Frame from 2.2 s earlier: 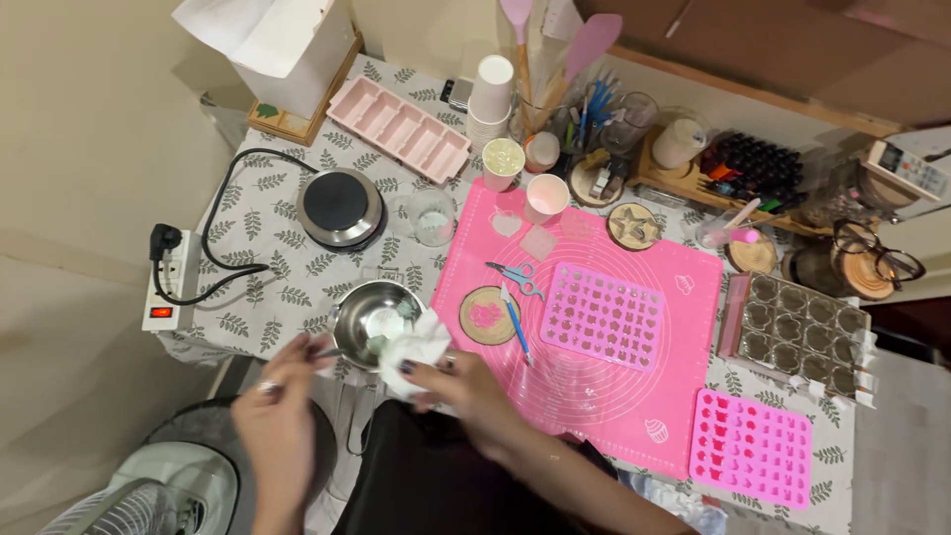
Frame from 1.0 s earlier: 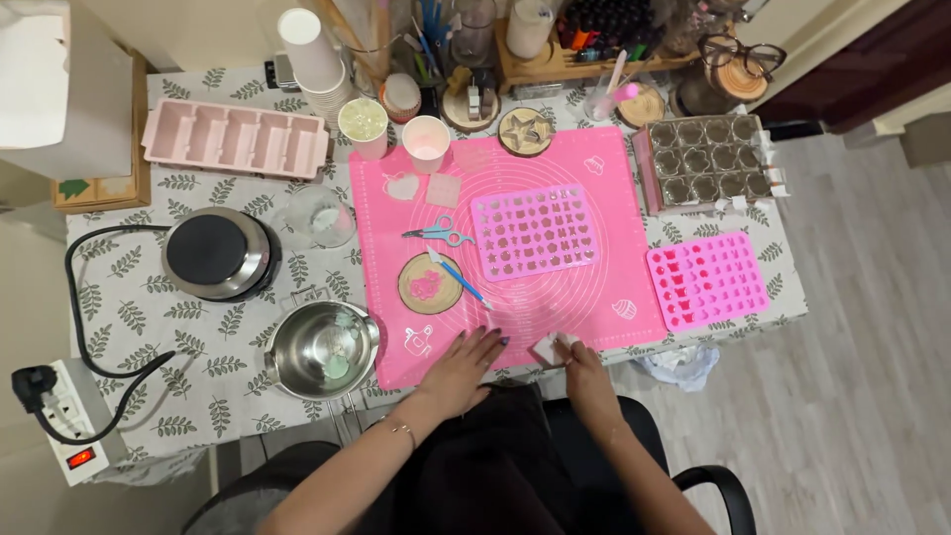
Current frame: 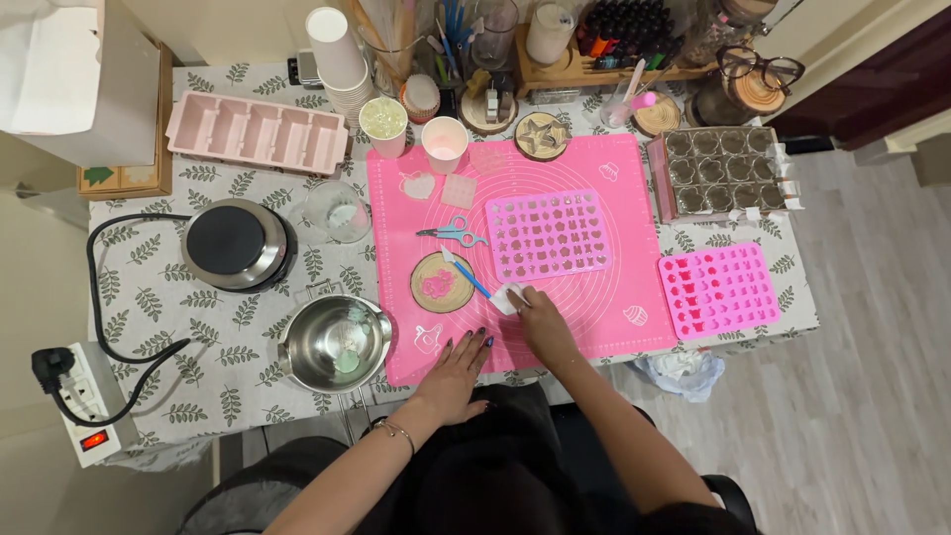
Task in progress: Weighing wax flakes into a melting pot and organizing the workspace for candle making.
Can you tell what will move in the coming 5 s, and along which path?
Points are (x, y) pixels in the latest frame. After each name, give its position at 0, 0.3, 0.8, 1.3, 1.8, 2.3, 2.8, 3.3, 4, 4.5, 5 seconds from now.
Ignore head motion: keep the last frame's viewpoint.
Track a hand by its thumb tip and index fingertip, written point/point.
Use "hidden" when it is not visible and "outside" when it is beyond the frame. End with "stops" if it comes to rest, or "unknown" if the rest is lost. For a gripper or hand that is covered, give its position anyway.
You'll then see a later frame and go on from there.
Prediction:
white paper tissue: (508, 299) (542, 354) (544, 306) (594, 276) (610, 261) (634, 313) (588, 321) (632, 332) (466, 358) (451, 359) (534, 353)
left hand: (483, 408)/(486, 342) (482, 407)/(485, 340) (479, 411)/(484, 340) (478, 411)/(485, 340) (476, 411)/(485, 340) (480, 411)/(486, 340) (477, 412)/(485, 340) (488, 407)/(487, 333) (455, 420)/(408, 333) (440, 400)/(435, 369) (515, 392)/(504, 364)
right hand: (525, 314)/(509, 291) (567, 366)/(543, 342) (543, 330)/(538, 299) (605, 292)/(607, 294) (619, 276)/(621, 256) (641, 332)/(645, 309) (597, 343)/(594, 311) (640, 346)/(634, 343) (470, 367)/(447, 354) (469, 379)/(444, 357) (530, 381)/(528, 358)

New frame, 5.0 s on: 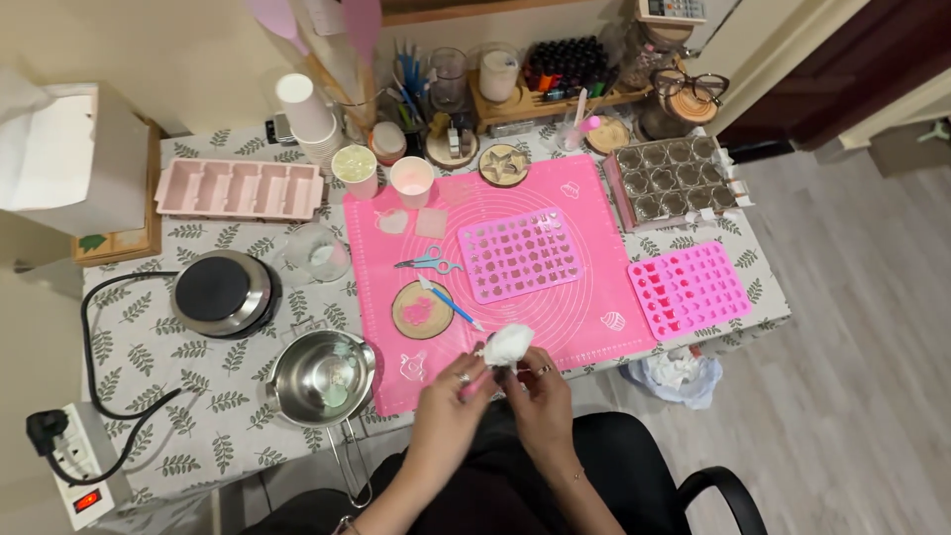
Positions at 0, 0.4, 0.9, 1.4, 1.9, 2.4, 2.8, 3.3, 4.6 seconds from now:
white paper tissue: (507, 345) (514, 322) (507, 317) (506, 312) (505, 309) (526, 300) (544, 293) (570, 281) (586, 272)
left hand: (491, 382)/(481, 358) (512, 428)/(486, 375) (481, 415)/(463, 368) (481, 421)/(464, 371) (481, 422)/(463, 372) (478, 424)/(462, 372) (479, 424)/(465, 377) (478, 421)/(464, 374) (473, 411)/(462, 360)
right hand: (505, 371)/(502, 350) (521, 335)/(523, 310) (512, 323)/(516, 308) (508, 335)/(510, 306) (525, 328)/(514, 303) (545, 314)/(537, 294) (559, 303)/(554, 286) (588, 292)/(584, 276) (596, 278)/(587, 257)

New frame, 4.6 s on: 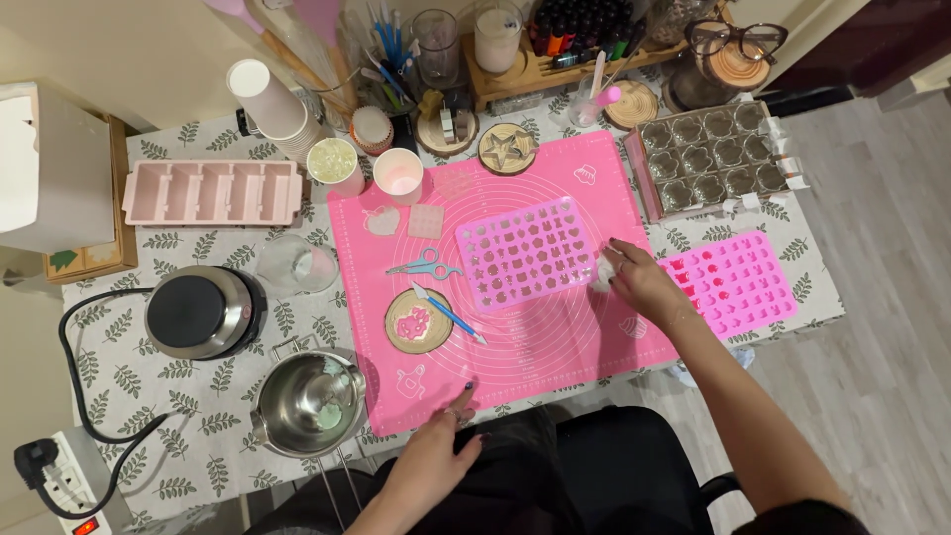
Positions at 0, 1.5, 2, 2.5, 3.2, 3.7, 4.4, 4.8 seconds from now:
white paper tissue: (605, 269) (615, 274) (559, 306) (497, 323) (552, 384) (680, 366) (735, 370) hidden
left hand: (479, 440)/(466, 380) (406, 345)/(381, 304) (406, 365)/(383, 317) (410, 382)/(387, 333) (419, 386)/(398, 335) (507, 380)/(486, 311) (638, 274)/(610, 217) (532, 297)/(515, 273)
right hand: (616, 276)/(607, 251) (618, 284)/(614, 275) (554, 311)/(565, 311) (505, 329)/(503, 317) (572, 384)/(547, 374) (697, 377)/(682, 352) (740, 377)/(730, 371) (796, 361)/(780, 355)

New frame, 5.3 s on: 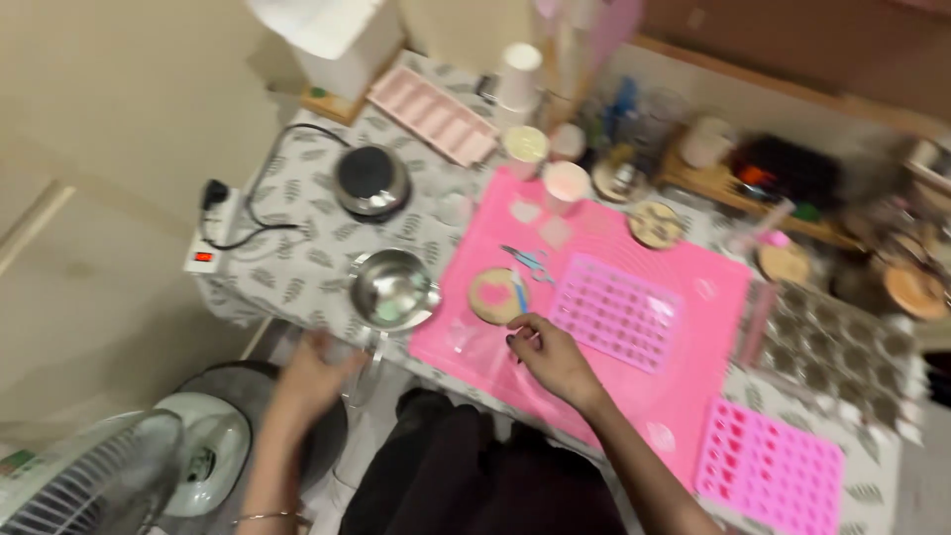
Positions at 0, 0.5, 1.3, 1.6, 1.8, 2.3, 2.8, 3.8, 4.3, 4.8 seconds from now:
steel melting pot with wire handle: (392, 290) (385, 297) (333, 163) (351, 155) stops
left hand: (364, 352)/(334, 330) (346, 356)/(338, 365) (306, 227)/(291, 237) (323, 215)/(309, 223) (323, 215)/(310, 223) (323, 216)/(308, 221) (318, 213)/(302, 219) stops
right hand: (515, 335)/(511, 326) (473, 340)/(475, 335) (399, 263)/(413, 245) (389, 239)/(400, 233) (390, 235)/(400, 234) (395, 231)/(402, 226) (393, 230)/(401, 227) (390, 231)/(403, 224) (395, 231)/(402, 225) (402, 229)/(403, 228)

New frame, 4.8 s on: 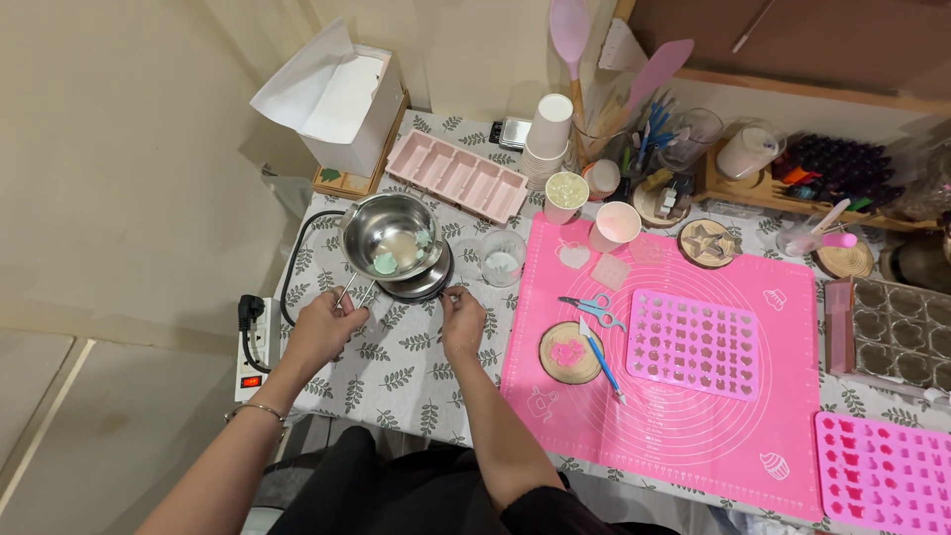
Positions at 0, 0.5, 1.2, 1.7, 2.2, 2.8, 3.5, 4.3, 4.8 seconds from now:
steel melting pot with wire handle: (391, 236) (389, 236) (387, 236) (387, 237) (389, 236) (387, 237) (383, 235) (396, 216) (396, 216)
left hand: (366, 312)/(346, 319) (363, 312)/(343, 319) (361, 314)/(341, 319) (361, 312)/(344, 317) (362, 311)/(344, 317) (364, 311)/(348, 319) (379, 316)/(357, 309) (192, 256)/(208, 253) (203, 291)/(166, 299)
right hand: (446, 297)/(446, 296) (431, 304)/(442, 295) (438, 299)/(441, 295) (441, 296)/(441, 296) (442, 294)/(443, 295) (440, 300)/(440, 293) (442, 318)/(445, 309) (269, 176)/(281, 165) (338, 195)/(341, 186)

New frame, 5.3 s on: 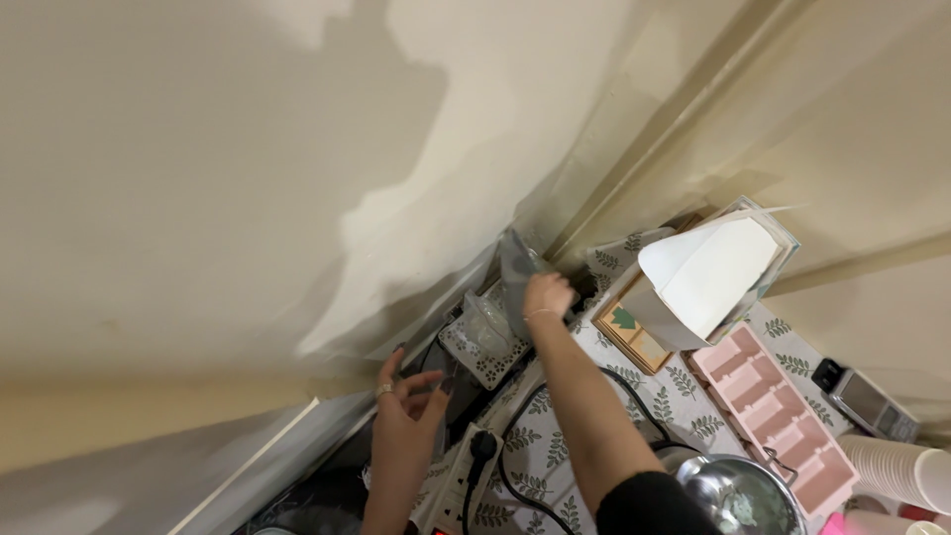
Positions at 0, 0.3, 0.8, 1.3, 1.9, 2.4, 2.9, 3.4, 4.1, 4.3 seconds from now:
silver pouch of wax flakes: (526, 267) (528, 282) (527, 286) (567, 233) outside outside outside outside outside outside
left hand: (443, 390)/(401, 352) (447, 389)/(411, 349) (424, 391)/(395, 355) (439, 390)/(431, 358) outside outside outside outside outside outside
right hand: (539, 282)/(548, 282) (497, 309)/(501, 308) (553, 297)/(554, 300) (596, 210)/(601, 214) outside outside outside outside outside outside

